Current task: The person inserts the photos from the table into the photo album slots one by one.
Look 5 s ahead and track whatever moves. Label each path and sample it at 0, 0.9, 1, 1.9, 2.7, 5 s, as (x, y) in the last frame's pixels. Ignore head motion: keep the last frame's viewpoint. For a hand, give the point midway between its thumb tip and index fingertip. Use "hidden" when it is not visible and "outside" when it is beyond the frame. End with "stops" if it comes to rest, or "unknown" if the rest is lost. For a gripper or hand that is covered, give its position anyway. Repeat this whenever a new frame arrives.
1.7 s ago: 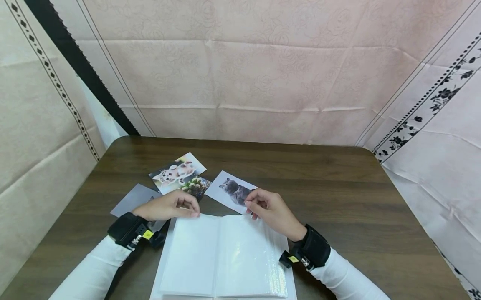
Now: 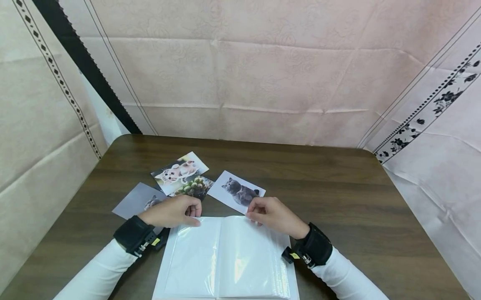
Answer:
gray cat photo: (236, 193) (236, 193) (236, 193) (236, 193) (237, 192) (228, 176)
right hand: (246, 217) (241, 207) (241, 205) (234, 191) (232, 186) (237, 169)

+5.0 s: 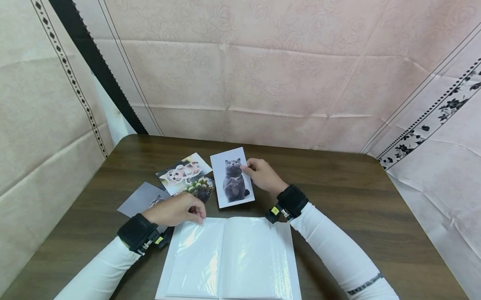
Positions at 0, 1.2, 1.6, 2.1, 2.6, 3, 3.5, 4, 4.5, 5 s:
gray cat photo: (232, 178) (227, 179) (223, 182) (219, 185) (216, 185) (212, 188) (209, 190) (206, 191) stops
left hand: (202, 222) (197, 222) (193, 220) (192, 218) (192, 217) (191, 217) (188, 217) stops
right hand: (242, 170) (238, 176) (233, 178) (229, 181) (227, 181) (222, 184) (220, 186) (219, 189) stops

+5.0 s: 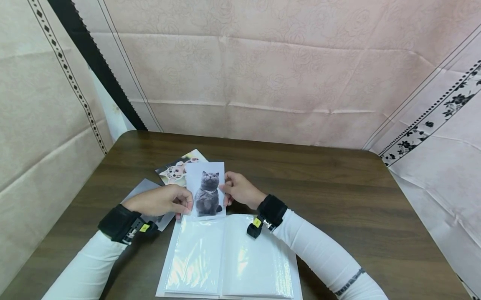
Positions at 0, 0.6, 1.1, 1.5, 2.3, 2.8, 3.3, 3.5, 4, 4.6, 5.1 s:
gray cat photo: (206, 191) (207, 193) (207, 193) (208, 194) (209, 200) (208, 204) (207, 210) (207, 212) (206, 214) stops
right hand: (219, 188) (219, 186) (214, 169) (215, 171) (217, 178) (216, 182) (214, 186) (214, 187) (214, 190) stops

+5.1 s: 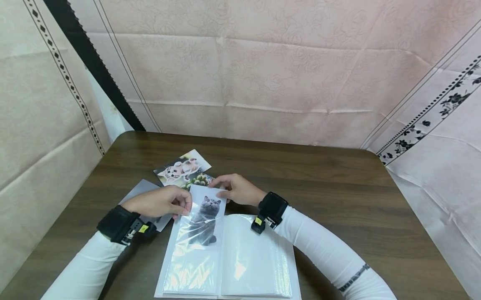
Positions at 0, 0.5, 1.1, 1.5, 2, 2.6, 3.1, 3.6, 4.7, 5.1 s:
gray cat photo: (204, 217) (203, 220) (203, 224) (202, 226) (201, 232) (200, 235) (200, 239) (199, 244) (197, 251) (196, 253)
left hand: (187, 213) (187, 212) (188, 211) (193, 201) (192, 206) (191, 208) (191, 210) (191, 211) stops
right hand: (211, 192) (210, 195) (209, 199) (210, 200) (208, 205) (207, 207) (208, 209) (207, 212) (208, 211) (213, 213)

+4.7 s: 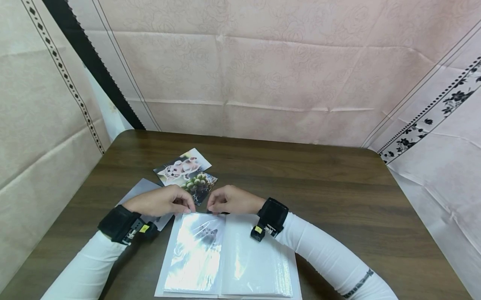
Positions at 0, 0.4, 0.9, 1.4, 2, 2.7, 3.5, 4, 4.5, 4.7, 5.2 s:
white tiger cub photo: (183, 168) (183, 168) (183, 168) (183, 168) (183, 168) (183, 168) (187, 167) (186, 166) (187, 164) (186, 159) (193, 163)
left hand: (191, 212) (189, 213) (189, 214) (188, 215) (188, 208) (168, 172) (165, 168) (163, 168) (162, 168) (161, 162) (168, 157)
right hand: (208, 210) (213, 212) (232, 217) (242, 219) (249, 220) stops

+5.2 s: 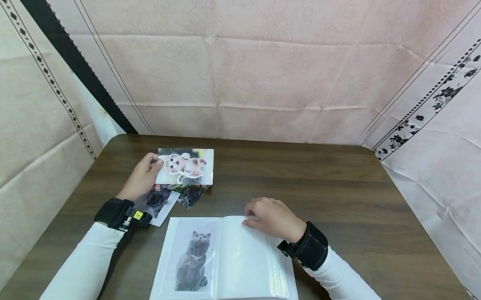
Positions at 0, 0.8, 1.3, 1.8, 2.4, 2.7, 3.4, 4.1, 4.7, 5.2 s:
white tiger cub photo: (185, 167) (204, 172) (209, 175) (211, 178) (212, 179) (214, 179) (218, 181) (221, 186) stops
left hand: (160, 161) (178, 169) (181, 172) (184, 173) (185, 174) (186, 175) (191, 178) (194, 181) (198, 181) (199, 178)
right hand: (243, 222) (243, 223) (242, 222) (242, 221) (244, 219) (248, 220) (244, 218) (244, 215) stops

